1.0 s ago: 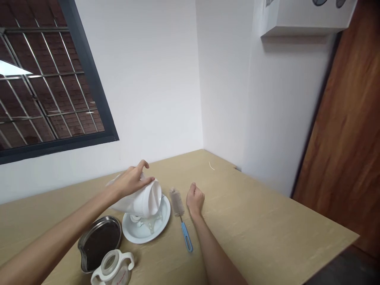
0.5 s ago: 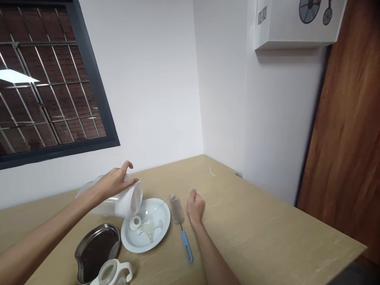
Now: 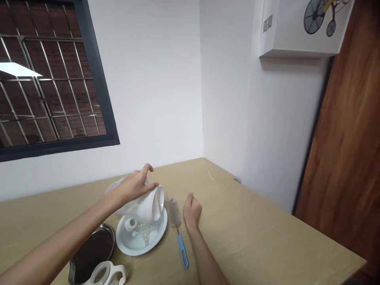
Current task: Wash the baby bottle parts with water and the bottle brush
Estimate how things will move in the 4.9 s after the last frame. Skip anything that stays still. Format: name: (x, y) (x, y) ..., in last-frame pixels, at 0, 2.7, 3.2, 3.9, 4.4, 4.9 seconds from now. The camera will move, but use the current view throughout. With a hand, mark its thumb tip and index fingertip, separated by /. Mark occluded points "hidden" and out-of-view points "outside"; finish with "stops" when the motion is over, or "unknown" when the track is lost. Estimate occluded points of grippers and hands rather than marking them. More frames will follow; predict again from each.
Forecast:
translucent pitcher with white lid: (138, 203) outside stops
bottle brush with blue handle: (178, 231) (178, 231) (178, 231) (178, 231) (179, 222) (179, 203)
clear plastic bottle cap: hidden (140, 215) (140, 215) (138, 213) (137, 212) (105, 224)
right hand: (191, 192)/(184, 201) (188, 193)/(185, 206) (184, 195)/(179, 207) (173, 230)/(185, 233) (186, 235)/(183, 233) (184, 200)/(185, 212)

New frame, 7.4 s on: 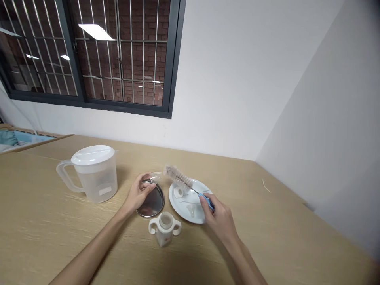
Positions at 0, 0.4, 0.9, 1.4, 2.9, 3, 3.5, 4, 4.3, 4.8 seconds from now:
left hand: (154, 184)/(150, 174) (155, 185)/(152, 173) (155, 186)/(148, 172) (156, 189)/(148, 173) (152, 183)/(149, 173) (151, 181)/(149, 175) (148, 178)/(151, 180) (150, 178)/(153, 181) (152, 180)/(155, 181) (156, 188)/(146, 172)

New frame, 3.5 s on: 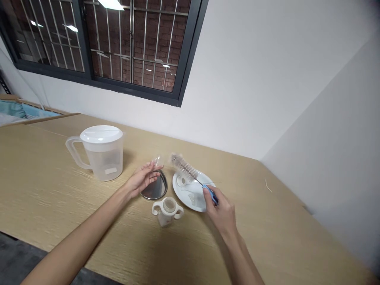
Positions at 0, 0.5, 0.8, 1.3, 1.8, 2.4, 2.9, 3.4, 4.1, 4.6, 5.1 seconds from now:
clear plastic bottle cap: (157, 163) (160, 162) (161, 162) (159, 166) (161, 168) (160, 167) (162, 169) (160, 164) (157, 162) (160, 163) (148, 168)
left hand: (155, 163)/(157, 166) (156, 163)/(159, 166) (158, 165)/(160, 167) (162, 173)/(152, 157) (161, 175)/(154, 157) (160, 175)/(154, 159) (161, 176)/(158, 159) (157, 169)/(156, 158) (156, 167)/(153, 159) (158, 170)/(155, 159) (157, 170)/(152, 156)

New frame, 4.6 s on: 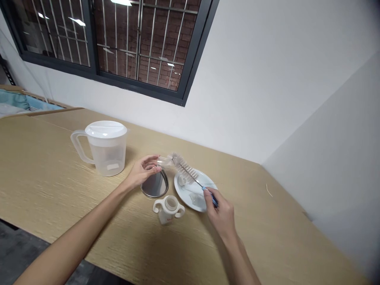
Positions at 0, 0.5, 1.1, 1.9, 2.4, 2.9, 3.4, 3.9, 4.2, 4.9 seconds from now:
bottle brush with blue handle: (195, 180) (193, 181) (190, 183) (188, 188) (187, 190) (188, 192) (188, 185) stops
clear plastic bottle cap: (163, 162) (152, 165) (157, 168) (156, 171) (159, 175) (162, 178) (158, 172) stops
left hand: (162, 168)/(159, 157) (161, 168)/(155, 153) (162, 176)/(157, 156) (163, 184)/(159, 159) (165, 189)/(166, 164) (167, 194)/(170, 169) (164, 185)/(161, 158) stops
right hand: (206, 193)/(204, 191) (205, 194)/(203, 191) (204, 195)/(201, 195) (202, 196)/(199, 195) (201, 197)/(198, 197) (206, 194)/(201, 200) (205, 196)/(210, 192) (206, 193)/(208, 187) (205, 193)/(204, 191) (206, 193)/(205, 202)

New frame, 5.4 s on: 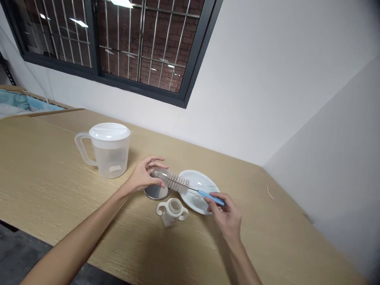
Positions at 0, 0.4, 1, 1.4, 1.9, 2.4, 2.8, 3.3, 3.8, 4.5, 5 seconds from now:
bottle brush with blue handle: (189, 188) (189, 188) (189, 188) (191, 191) (190, 188) (189, 188) (187, 191) (202, 186) (217, 178) (217, 178) (220, 179)
clear plastic bottle cap: (159, 173) (158, 172) (159, 174) (163, 179) (159, 172) (158, 172) (160, 175) (155, 167) (153, 170) stops
left hand: (166, 188)/(163, 161) (164, 184)/(161, 159) (165, 187)/(163, 161) (165, 192)/(165, 161) (165, 186)/(161, 158) (164, 180)/(161, 159) (164, 188)/(163, 161) (160, 176)/(157, 156) (159, 171)/(159, 164) (158, 171)/(158, 166) (155, 170)/(155, 164)
right hand: (208, 198)/(210, 197) (205, 199)/(210, 194) (204, 198)/(209, 194) (208, 196)/(209, 201) (207, 199)/(210, 197) (202, 200)/(208, 197) (202, 201)/(203, 201) (214, 194)/(216, 207) (228, 188)/(225, 200) (229, 188)/(225, 201) (237, 185)/(226, 193)

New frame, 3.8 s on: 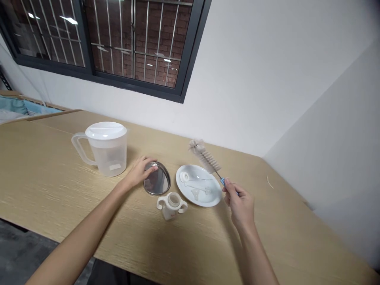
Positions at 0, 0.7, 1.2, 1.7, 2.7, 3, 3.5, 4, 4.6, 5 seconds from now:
bottle brush with blue handle: (216, 171) (215, 171) (219, 172) (242, 165) (249, 164) (250, 165) (240, 165) (222, 167) (198, 179) (198, 179)
clear plastic bottle cap: (151, 166) (153, 167) (151, 165) (154, 168) hidden hidden (161, 172) hidden hidden hidden
white bottle collar ring: (185, 177) (185, 177) (185, 177) (185, 177) (185, 177) (186, 176) (188, 166) (164, 167) stops
left hand: (157, 167)/(158, 160) (157, 167)/(157, 163) (155, 166)/(154, 161) (156, 157)/(156, 160) (182, 177)/(193, 172) (184, 179)/(194, 173) (190, 173)/(196, 160) (168, 170)/(164, 158) (166, 175)/(161, 158) (166, 173)/(159, 158)
right hand: (226, 180)/(224, 192) (226, 180)/(224, 192) (235, 177)/(225, 185) (253, 179)/(239, 178) (255, 179)/(240, 174) (257, 179)/(241, 174) (243, 179)/(237, 178) (232, 179)/(217, 178) (206, 188)/(202, 190) (205, 189)/(202, 190)

